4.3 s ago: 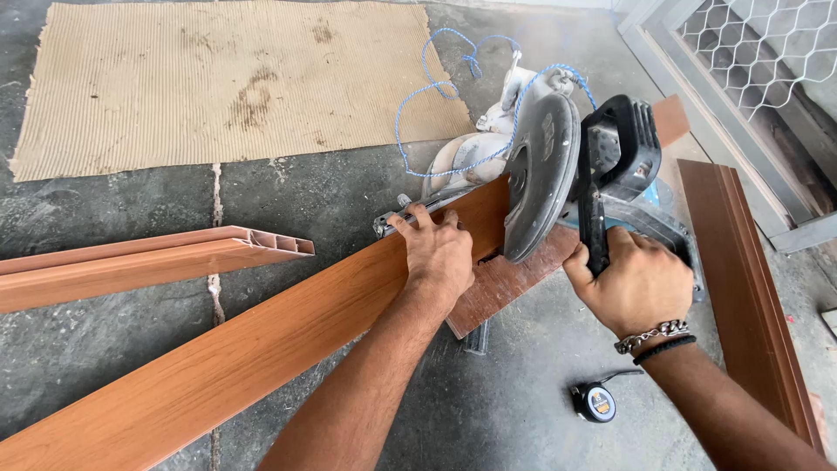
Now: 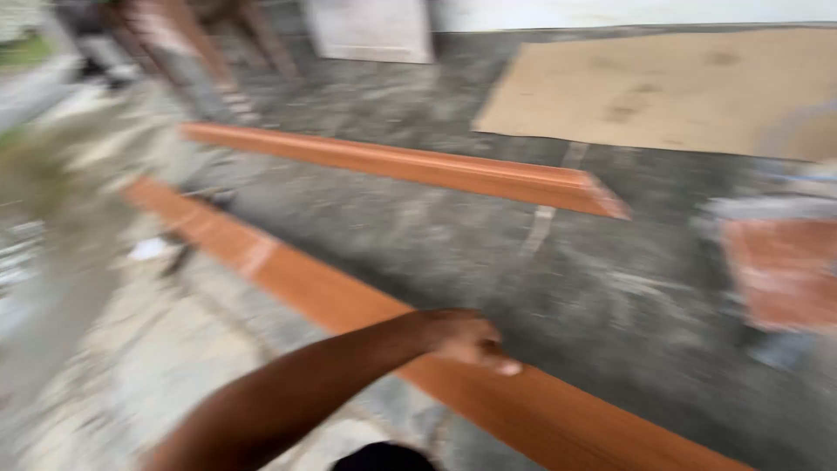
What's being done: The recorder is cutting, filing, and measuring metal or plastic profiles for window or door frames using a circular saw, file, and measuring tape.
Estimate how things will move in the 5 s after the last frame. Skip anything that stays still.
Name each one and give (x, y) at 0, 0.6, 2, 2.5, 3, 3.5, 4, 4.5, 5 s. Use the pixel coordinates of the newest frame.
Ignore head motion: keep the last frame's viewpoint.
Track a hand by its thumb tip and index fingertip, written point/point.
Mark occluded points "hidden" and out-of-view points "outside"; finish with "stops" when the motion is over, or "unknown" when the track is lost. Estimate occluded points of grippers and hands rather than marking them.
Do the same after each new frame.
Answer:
long orange wood-grain profile: (392, 334) (562, 300) (564, 231) (537, 230) (539, 233) (548, 235) (537, 233) stops
blue and grey miter saw: (791, 255) (791, 255) (791, 255) (791, 255) outside outside outside outside outside
left hand: (492, 390)/(468, 362) (576, 367)/(641, 311) (739, 276)/(738, 235) (744, 270)/(736, 228) (746, 273)/(741, 227) (765, 275)/(763, 227) (766, 273)/(765, 224) (772, 273)/(758, 234) (767, 272)/(741, 246)
right hand: (791, 395)/(783, 386) outside outside outside outside outside outside outside outside

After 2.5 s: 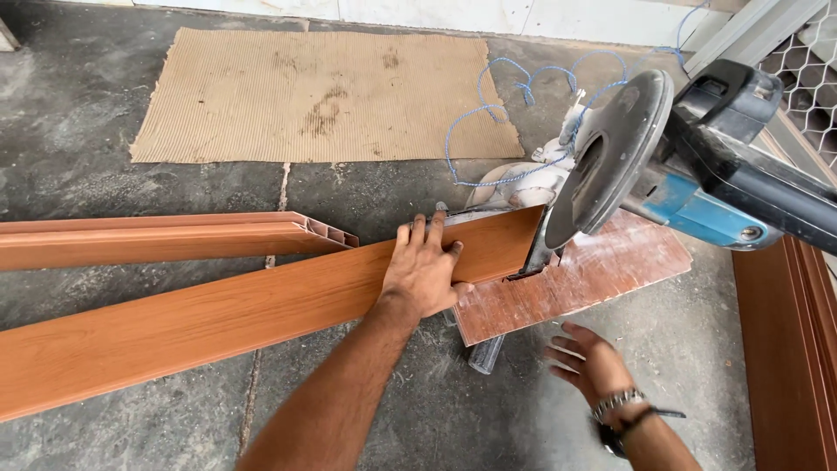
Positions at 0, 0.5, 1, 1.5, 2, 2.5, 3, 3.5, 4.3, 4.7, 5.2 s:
long orange wood-grain profile: (268, 307) (273, 306) (286, 304) (271, 303) (274, 305) (273, 305) stops
left hand: (468, 288)/(452, 246) (469, 289)/(454, 242) (481, 286)/(469, 239) (482, 283)/(470, 236) (485, 282)/(467, 245) (482, 283)/(459, 262) stops
right hand: (576, 327)/(562, 326) (646, 175)/(725, 120) (694, 155)/(731, 139) (679, 165)/(715, 150) (683, 174)/(719, 152) (675, 185)/(710, 164) (673, 192)/(703, 165) (671, 190)/(705, 163) (664, 196)/(699, 169) (663, 199)/(695, 171) (655, 206)/(689, 172)

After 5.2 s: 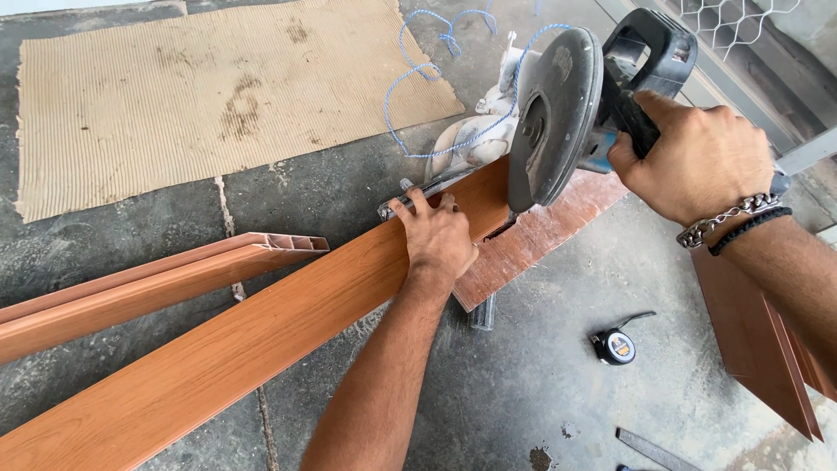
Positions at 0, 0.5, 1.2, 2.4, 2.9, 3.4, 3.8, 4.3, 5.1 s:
long orange wood-grain profile: (262, 340) (266, 337) (271, 332) (264, 331) (253, 341) (400, 403) outside outside outside
blue and grey miter saw: (582, 128) (579, 134) (577, 136) (571, 158) (592, 112) (621, 98) (581, 189) stops
flat metal file: (658, 453) (658, 453) (658, 453) (658, 453) (658, 453) (658, 453) (639, 451) (687, 444) (721, 443)
left hand: (461, 249)/(443, 237) (461, 250)/(444, 240) (461, 248)/(445, 239) (461, 249)/(444, 237) (448, 270)/(426, 218) (342, 447)/(293, 439) outside outside outside
right hand: (622, 143)/(643, 103) (616, 156)/(638, 113) (611, 164)/(632, 122) (586, 201)/(610, 155) (637, 69)/(692, 46) (754, 100)/outside outside/(663, 441) (672, 431)/(666, 409) (649, 408)/(644, 413)

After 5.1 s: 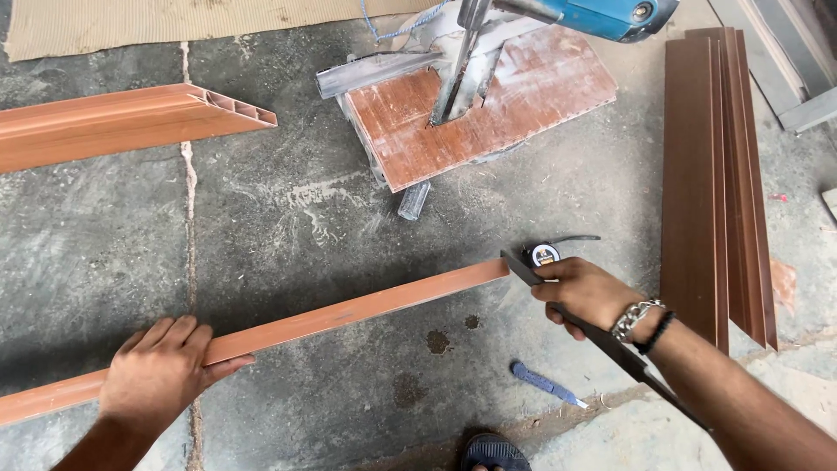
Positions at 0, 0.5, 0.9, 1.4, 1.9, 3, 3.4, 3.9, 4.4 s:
flat metal file: (595, 334) (597, 332) (593, 333) (533, 344) (530, 356) (524, 351) (590, 340) (576, 333) (574, 342)
right hand: (534, 292)/(534, 301) (533, 286)/(530, 292) (539, 289)/(532, 290) (513, 256)/(524, 277) (515, 296)/(523, 288) (512, 331)/(535, 325) (539, 301)/(535, 266) (523, 306)/(509, 295) (530, 303)/(521, 296)

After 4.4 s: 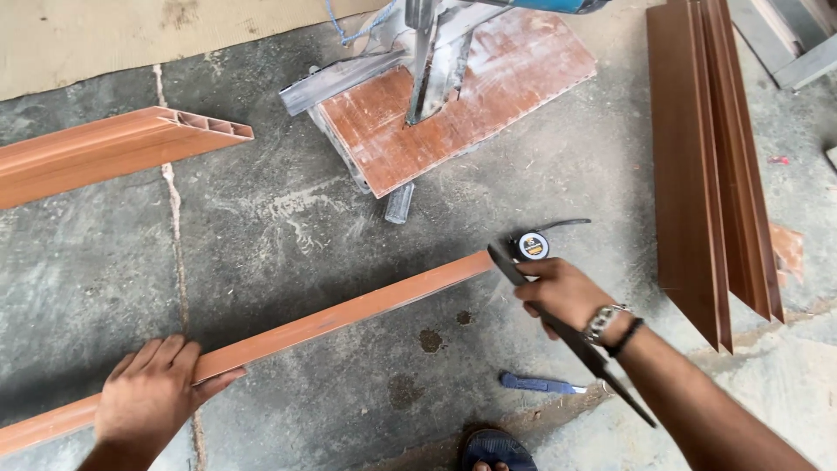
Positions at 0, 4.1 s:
long orange wood-grain profile: (249, 351) outside
left hand: (234, 379)/(188, 363) outside
right hand: (517, 293)/(510, 287) (161, 176)/(154, 200)

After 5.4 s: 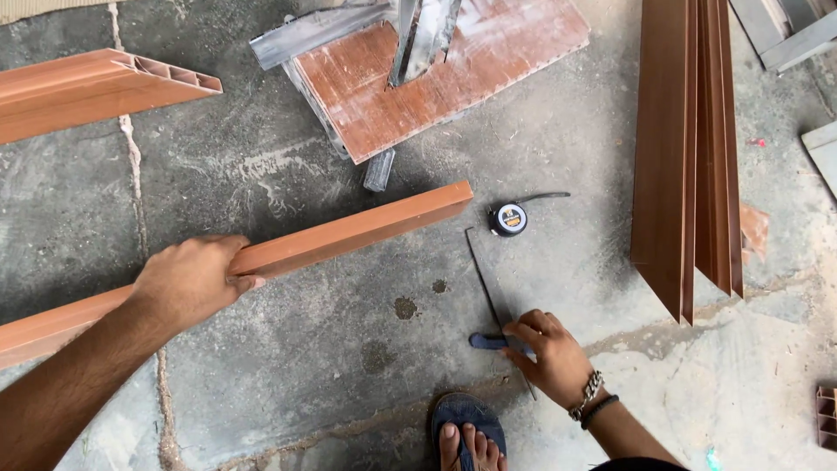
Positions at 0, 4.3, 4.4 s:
long orange wood-grain profile: (249, 262) outside outside
flat metal file: (497, 314) hidden (481, 292)
black tape measure: (509, 218) (271, 255) (363, 237)
left hand: (261, 286)/(239, 262) outside outside

